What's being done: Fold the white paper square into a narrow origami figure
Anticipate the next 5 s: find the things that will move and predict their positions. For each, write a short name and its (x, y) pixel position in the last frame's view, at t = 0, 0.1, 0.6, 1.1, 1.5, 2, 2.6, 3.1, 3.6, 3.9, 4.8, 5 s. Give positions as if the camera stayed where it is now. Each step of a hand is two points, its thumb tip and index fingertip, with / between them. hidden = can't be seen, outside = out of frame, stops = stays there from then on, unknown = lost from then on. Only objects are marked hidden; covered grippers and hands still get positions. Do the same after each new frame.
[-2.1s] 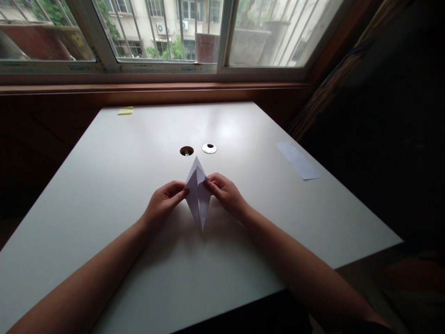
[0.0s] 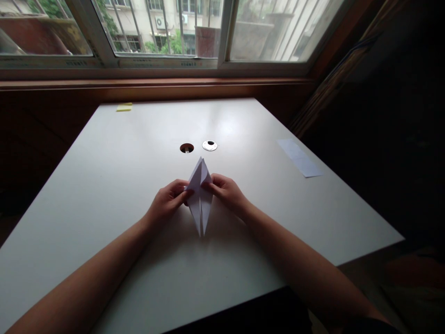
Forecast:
folded white origami paper: (200, 196) (200, 197) (196, 196) (198, 188) (197, 185) (198, 184) (198, 190) (191, 197) (194, 203) (196, 205) (192, 190) (196, 198)
left hand: (192, 193)/(193, 188) (190, 191)/(191, 193) (187, 186)/(187, 190) (191, 193)/(190, 186) (188, 191)/(186, 186) (187, 190)/(183, 188) (190, 191)/(191, 180) (187, 185)/(189, 189) (192, 189)/(189, 170) (198, 198)/(189, 169) (191, 190)/(191, 185) (195, 194)/(196, 192)
right hand: (202, 184)/(206, 190) (203, 183)/(206, 190) (202, 186)/(203, 187) (204, 187)/(203, 186) (210, 184)/(207, 182) (211, 181)/(212, 181) (209, 180)/(209, 177) (202, 188)/(204, 189) (202, 190)/(207, 184) (203, 191)/(207, 185) (205, 187)/(204, 183) (205, 188)/(204, 187)

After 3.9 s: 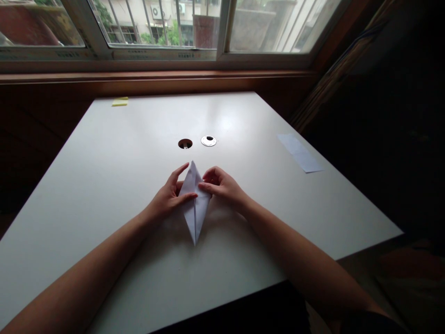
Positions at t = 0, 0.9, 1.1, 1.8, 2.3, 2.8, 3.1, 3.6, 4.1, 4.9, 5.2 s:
folded white origami paper: (194, 201) (190, 186) (195, 194) (193, 221) (193, 216) (197, 196) (199, 195) (193, 210) (191, 204) (208, 214) (211, 218)
left hand: (196, 194)/(187, 164) (189, 186)/(189, 181) (193, 190)/(194, 188) (199, 211)/(194, 214) (199, 210)/(198, 206) (198, 200)/(190, 168) (198, 198)/(190, 170) (199, 196)/(191, 170) (195, 188)/(194, 177) (198, 193)/(197, 197) (199, 194)/(196, 199)
right hand: (201, 186)/(206, 181) (203, 183)/(202, 179) (203, 184)/(202, 183) (200, 187)/(200, 188) (207, 178)/(209, 182) (216, 168)/(218, 175) (219, 166)/(220, 172) (209, 175)/(210, 178) (203, 180)/(204, 170) (201, 180)/(201, 185) (200, 183)/(195, 187)

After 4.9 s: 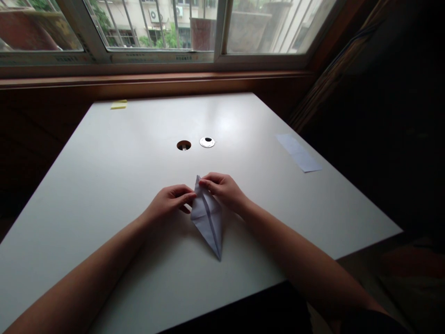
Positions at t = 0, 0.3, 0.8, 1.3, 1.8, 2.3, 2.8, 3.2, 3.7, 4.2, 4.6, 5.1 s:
folded white origami paper: (207, 215) (210, 219) (201, 195) (207, 202) (198, 190) (200, 196) (201, 197) (204, 198) (205, 197) (205, 195) (200, 194) (198, 190)
left hand: (197, 195)/(196, 199) (197, 196)/(195, 200) (185, 184)/(183, 188) (188, 190)/(190, 187) (181, 186)/(180, 188) (192, 201)/(196, 192) (191, 200)/(196, 194) (190, 199)/(202, 194) (192, 204)/(205, 199) (187, 201)/(196, 196) (184, 193)/(187, 191) (180, 187)/(180, 185)
right hand: (200, 182)/(200, 186) (198, 185)/(194, 188) (199, 186)/(197, 173) (204, 193)/(199, 187) (201, 199)/(194, 188) (205, 199)/(205, 196) (204, 196)/(205, 195) (206, 193)/(201, 190) (207, 194)/(204, 193) (208, 208)/(200, 195) (209, 197)/(199, 190) (209, 187)/(203, 185)

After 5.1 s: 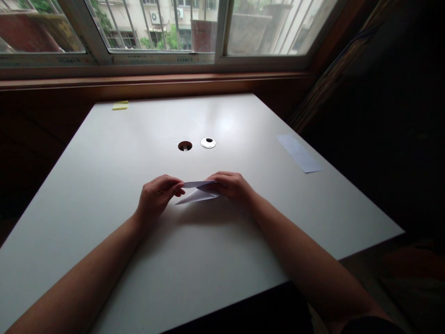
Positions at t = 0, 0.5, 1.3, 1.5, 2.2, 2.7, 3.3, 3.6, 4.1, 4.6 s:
folded white origami paper: (200, 190) (203, 195) (201, 190) (202, 188) (206, 194) (207, 194) (201, 185) (195, 188) (194, 191) (193, 205)
left hand: (182, 187)/(182, 185) (187, 192)/(191, 189) (190, 198)/(200, 195) (191, 203)/(199, 201) (195, 204)/(205, 199) (191, 202)/(202, 198) (191, 191)/(189, 180) (189, 185)/(190, 192) (190, 190)/(191, 191) (189, 186)/(190, 189)
right hand: (211, 187)/(205, 185) (211, 189)/(208, 189) (211, 192)/(203, 191) (212, 194)/(207, 189) (211, 188)/(206, 185) (210, 186)/(211, 183) (210, 178)/(213, 177) (205, 181)/(211, 181) (201, 183)/(201, 177) (195, 195)/(202, 197)

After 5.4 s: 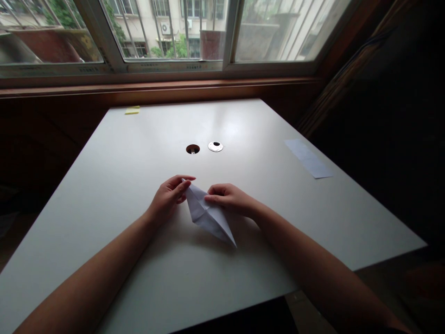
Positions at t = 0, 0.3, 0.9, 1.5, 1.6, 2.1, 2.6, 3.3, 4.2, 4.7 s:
folded white origami paper: (208, 212) (218, 207) (229, 206) (220, 196) stops
left hand: (189, 183)/(193, 180) (192, 190)/(194, 185) (205, 209)/(206, 204) (205, 207)/(203, 205) (204, 210)/(205, 206) (200, 211)/(212, 207) (200, 214)/(209, 214) (197, 214)/(207, 214) (201, 214)/(217, 209) (203, 214)/(219, 209)
right hand: (206, 200)/(212, 204) (214, 193)/(217, 199) (224, 194)/(223, 197) (216, 205)/(213, 199) (217, 205)/(215, 201) (217, 203)/(216, 202) stops

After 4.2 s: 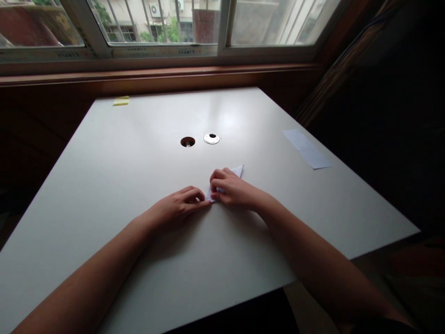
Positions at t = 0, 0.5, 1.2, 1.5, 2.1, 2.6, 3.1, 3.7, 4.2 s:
left hand: (198, 209)/(215, 204) (199, 210)/(217, 204) (200, 210)/(215, 206) (199, 209)/(216, 206) (196, 207)/(209, 208) (197, 210)/(210, 208) (204, 217)/(207, 211) (204, 210)/(207, 210) (206, 211)/(208, 210)

